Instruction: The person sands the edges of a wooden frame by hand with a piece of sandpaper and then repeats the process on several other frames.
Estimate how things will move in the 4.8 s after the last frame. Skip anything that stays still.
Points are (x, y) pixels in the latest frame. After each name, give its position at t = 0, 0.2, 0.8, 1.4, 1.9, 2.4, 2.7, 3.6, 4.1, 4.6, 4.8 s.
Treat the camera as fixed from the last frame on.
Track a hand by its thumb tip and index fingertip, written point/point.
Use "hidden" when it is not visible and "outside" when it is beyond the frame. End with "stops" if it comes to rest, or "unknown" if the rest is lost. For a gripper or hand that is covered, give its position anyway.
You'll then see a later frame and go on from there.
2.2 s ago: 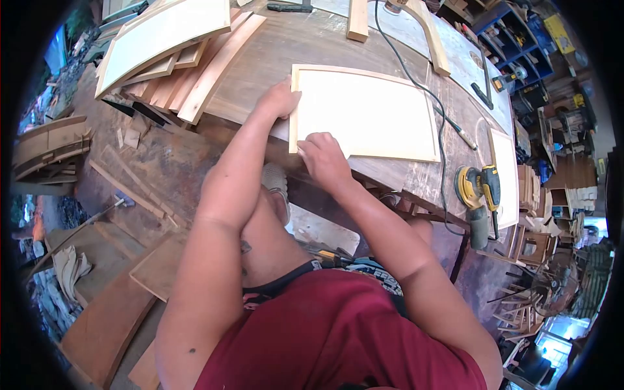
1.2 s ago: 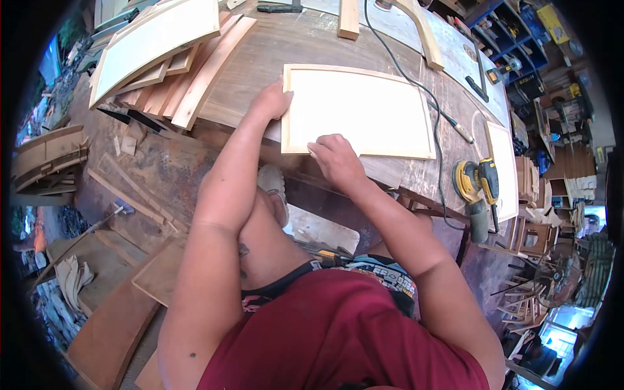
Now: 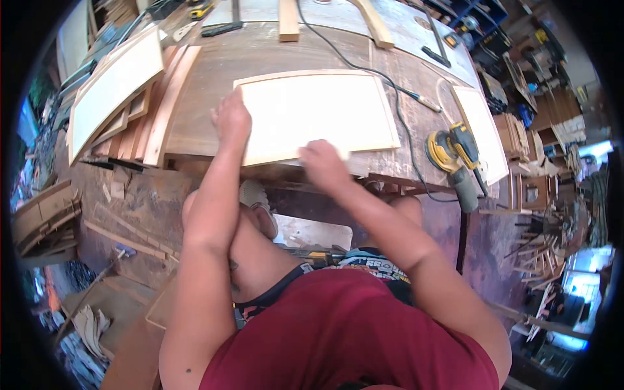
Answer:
folded sandpaper disc: (302, 156) (278, 159) (305, 158) hidden hidden hidden hidden hidden hidden hidden (363, 157)
right hand: (308, 159)/(305, 152) (286, 164)/(280, 153) (311, 159)/(306, 150) (319, 149)/(321, 153) (293, 154)/(293, 158) (287, 151)/(292, 154) (323, 148)/(325, 149) (335, 149)/(337, 153) (321, 159)/(318, 159) (303, 163)/(301, 161) (366, 158)/(363, 154)

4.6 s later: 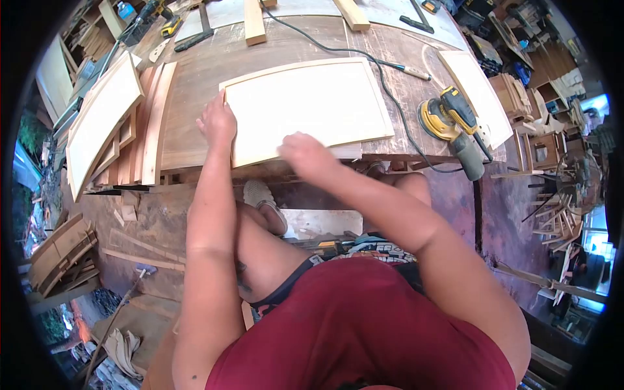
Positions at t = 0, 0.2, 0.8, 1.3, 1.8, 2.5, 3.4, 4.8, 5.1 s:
folded sandpaper disc: hidden (351, 139) (351, 141) (359, 130) (360, 131) (337, 139) (309, 153) (375, 158) (376, 157)
right hand: (291, 156)/(288, 154) (355, 140)/(351, 137) (358, 144)/(347, 134) (372, 130)/(370, 124) (373, 131)/(369, 126) (361, 137)/(354, 136) (337, 148)/(331, 147) (395, 154)/(382, 140) (397, 154)/(384, 138)

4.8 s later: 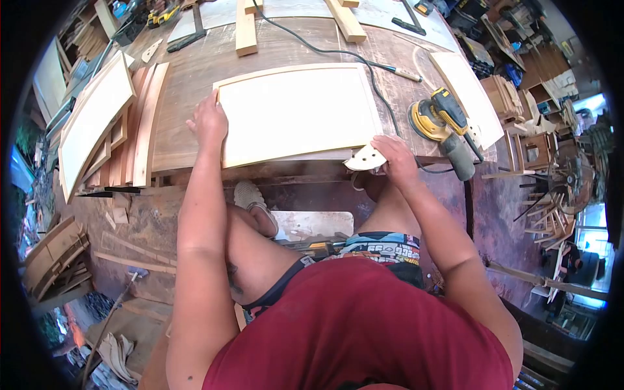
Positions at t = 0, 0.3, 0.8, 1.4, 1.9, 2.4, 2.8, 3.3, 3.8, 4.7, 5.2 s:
wooden frame with white panel: (296, 112) (296, 111) hidden hidden (293, 109) (289, 108) (289, 107) (295, 108) (297, 111) (289, 117) (273, 129)
folded sandpaper disc: (366, 159) (366, 158) (371, 155) (323, 160) (285, 166) (240, 177) (226, 177) (232, 179) (265, 167) (405, 126) (375, 152)
right hand: (385, 154)/(373, 141) (387, 155)/(374, 139) (386, 150)/(374, 138) (346, 156)/(328, 144) (309, 160)/(289, 150) (259, 165)/(239, 160) (243, 168)/(227, 164) (245, 167)/(227, 165) (286, 156)/(265, 152) (398, 137)/(396, 130) (376, 146)/(370, 140)

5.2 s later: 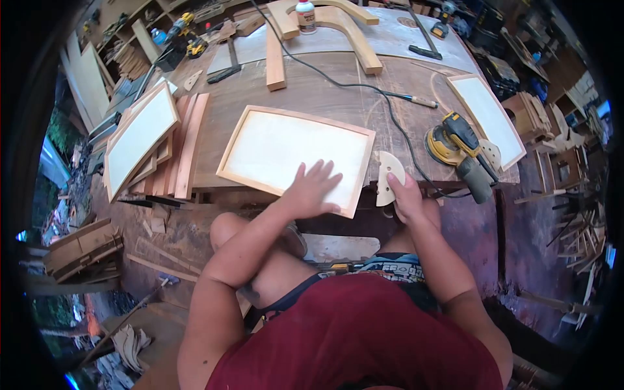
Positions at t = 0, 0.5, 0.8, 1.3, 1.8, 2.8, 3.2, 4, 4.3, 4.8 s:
wooden frame with white panel: (296, 157) (285, 148) (283, 147) stops
folded sandpaper disc: (388, 177) (385, 161) (347, 139) (348, 126) (354, 125) (349, 118) (345, 112) (346, 118) (344, 114) (347, 121)
left hand: (335, 204)/(336, 170) (334, 182)/(331, 154) (328, 158)/(321, 136) (326, 151)/(317, 129) (324, 151)/(316, 129) unknown
right hand: (389, 172)/(385, 166) (390, 165)/(388, 149) (350, 145)/(344, 129) (345, 136)/(345, 121) (349, 133)/(347, 119) (349, 122)/(345, 113) (347, 118)/(344, 112) (347, 122)/(344, 115) (348, 121)/(343, 114) (350, 126)/(344, 119)

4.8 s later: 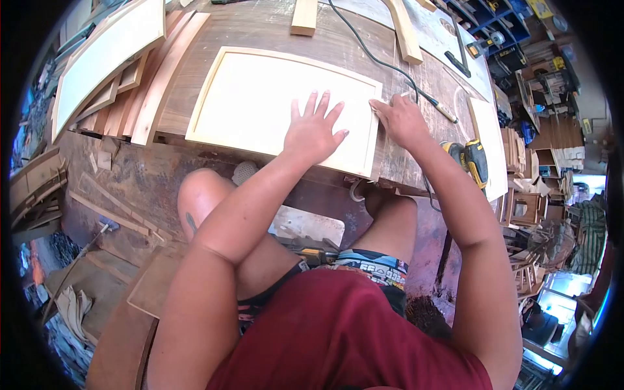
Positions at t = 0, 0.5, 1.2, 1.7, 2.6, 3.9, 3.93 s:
folded sandpaper disc: (378, 104) (386, 128) (387, 155) (378, 146) (381, 154) (375, 102) (376, 107)
right hand: (380, 112)/(375, 100) (389, 125)/(381, 124) (376, 155)/(380, 151) (368, 144)/(376, 142) (374, 134)/(385, 136) (367, 90)/(378, 88) (368, 94)/(378, 92)

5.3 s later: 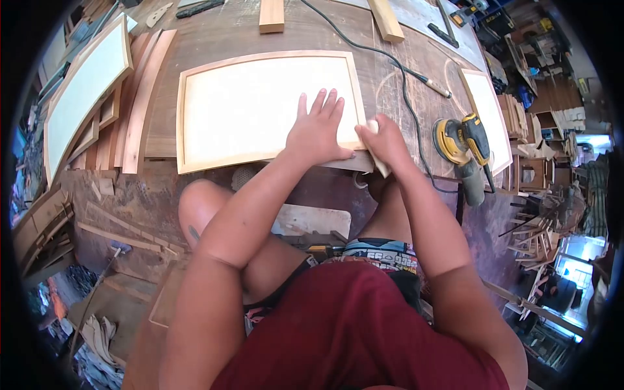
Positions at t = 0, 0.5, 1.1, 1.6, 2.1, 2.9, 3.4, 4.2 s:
folded sandpaper disc: (375, 144) (377, 156) (375, 156) (370, 121) (357, 86) (349, 61) (375, 131) (362, 92)
right hand: (359, 126)/(370, 123) (358, 134)/(369, 130) (359, 134)/(367, 126) (354, 111)/(365, 105) (340, 71)/(356, 66) (332, 48)/(347, 46) (354, 118)/(366, 115) (344, 77)/(363, 70)

